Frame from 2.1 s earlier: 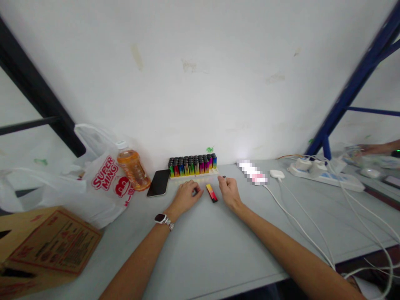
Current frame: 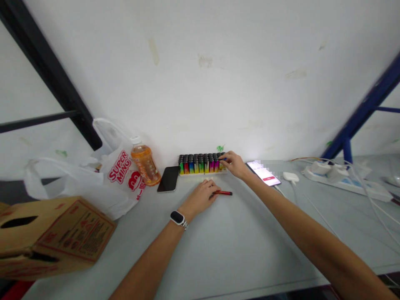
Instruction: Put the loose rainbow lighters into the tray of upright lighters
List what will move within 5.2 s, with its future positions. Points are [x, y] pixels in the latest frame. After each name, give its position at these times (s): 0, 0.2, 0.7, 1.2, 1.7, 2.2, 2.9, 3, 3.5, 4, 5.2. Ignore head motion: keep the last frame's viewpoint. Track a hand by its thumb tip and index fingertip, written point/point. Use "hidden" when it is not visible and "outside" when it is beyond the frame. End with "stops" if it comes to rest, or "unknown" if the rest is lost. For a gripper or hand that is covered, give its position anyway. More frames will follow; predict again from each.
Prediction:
red and yellow rainbow lighter: [223, 193] [221, 188] [215, 179] [232, 176] [234, 178] [234, 178] [229, 181] [230, 171] [225, 163] [225, 164] hidden
left hand: [217, 194]/[222, 193] [217, 190]/[221, 190] [220, 185]/[216, 183] [216, 185]/[214, 189] [219, 189]/[217, 194] stops
right hand: [221, 161]/[218, 159] [221, 162]/[218, 156] [219, 171]/[216, 168] [228, 171]/[228, 180] [228, 174]/[230, 186] [227, 173]/[230, 186] [224, 173]/[226, 175] [226, 170]/[226, 170] [225, 160]/[223, 158] [224, 160]/[223, 159] [224, 167]/[220, 154]

